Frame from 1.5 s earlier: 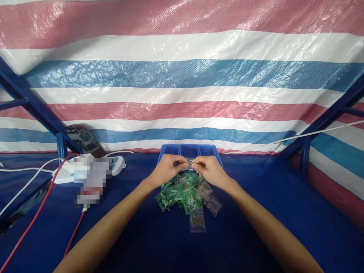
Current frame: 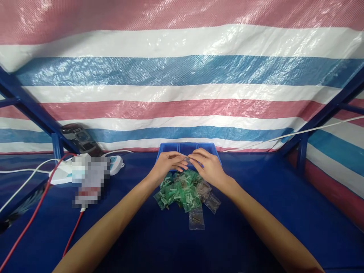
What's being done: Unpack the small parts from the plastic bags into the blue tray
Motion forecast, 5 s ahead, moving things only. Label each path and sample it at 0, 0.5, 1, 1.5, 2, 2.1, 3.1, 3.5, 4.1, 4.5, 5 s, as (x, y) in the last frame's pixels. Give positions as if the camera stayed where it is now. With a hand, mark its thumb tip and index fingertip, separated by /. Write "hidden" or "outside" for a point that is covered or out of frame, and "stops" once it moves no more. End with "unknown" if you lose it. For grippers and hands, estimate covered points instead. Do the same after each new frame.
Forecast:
small clear plastic bag: (188, 159) (187, 159) (187, 161) (190, 162) (189, 163) (188, 163) (189, 162) (205, 146) (206, 153) (206, 156) (209, 155)
left hand: (187, 156)/(187, 159) (187, 156)/(188, 157) (187, 158)/(187, 164) (190, 160)/(189, 165) (188, 158)/(187, 166) (188, 158)/(187, 167) (189, 160)/(188, 162) (184, 155)/(185, 155) (184, 156)/(185, 156) (183, 158)/(183, 161) (184, 167)/(181, 172)
right hand: (193, 160)/(187, 159) (190, 159)/(189, 159) (189, 161)/(190, 166) (190, 162)/(193, 169) (190, 162)/(192, 168) (191, 162)/(192, 169) (193, 161)/(193, 165) (207, 146)/(209, 153) (207, 149)/(210, 156) (204, 155)/(209, 164) (210, 175)/(206, 177)

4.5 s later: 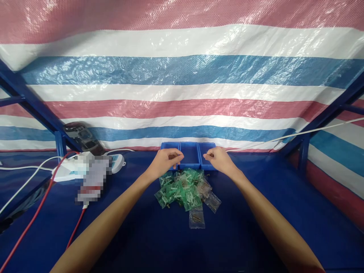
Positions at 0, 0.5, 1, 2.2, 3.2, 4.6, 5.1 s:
small dark part: hidden hidden hidden (188, 157) (188, 166) stops
left hand: (184, 157)/(183, 160) (184, 167)/(182, 171) (185, 166)/(183, 171) (186, 158)/(186, 158) (187, 170)/(188, 166) (189, 170)/(191, 167) (189, 170)/(190, 168)
right hand: (205, 155)/(209, 163) (211, 175)/(207, 177) (210, 173)/(206, 174) (192, 158)/(190, 160) (192, 169)/(189, 167) stops

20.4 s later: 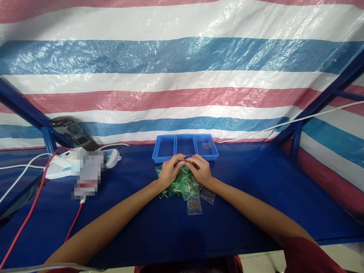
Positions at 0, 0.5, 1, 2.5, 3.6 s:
small dark part: (185, 160) (186, 160) (186, 160) hidden (164, 146)
left hand: (183, 163)/(185, 158) (185, 163)/(186, 158) (183, 162)/(185, 158) (176, 164)/(171, 163) (186, 161)/(186, 162)

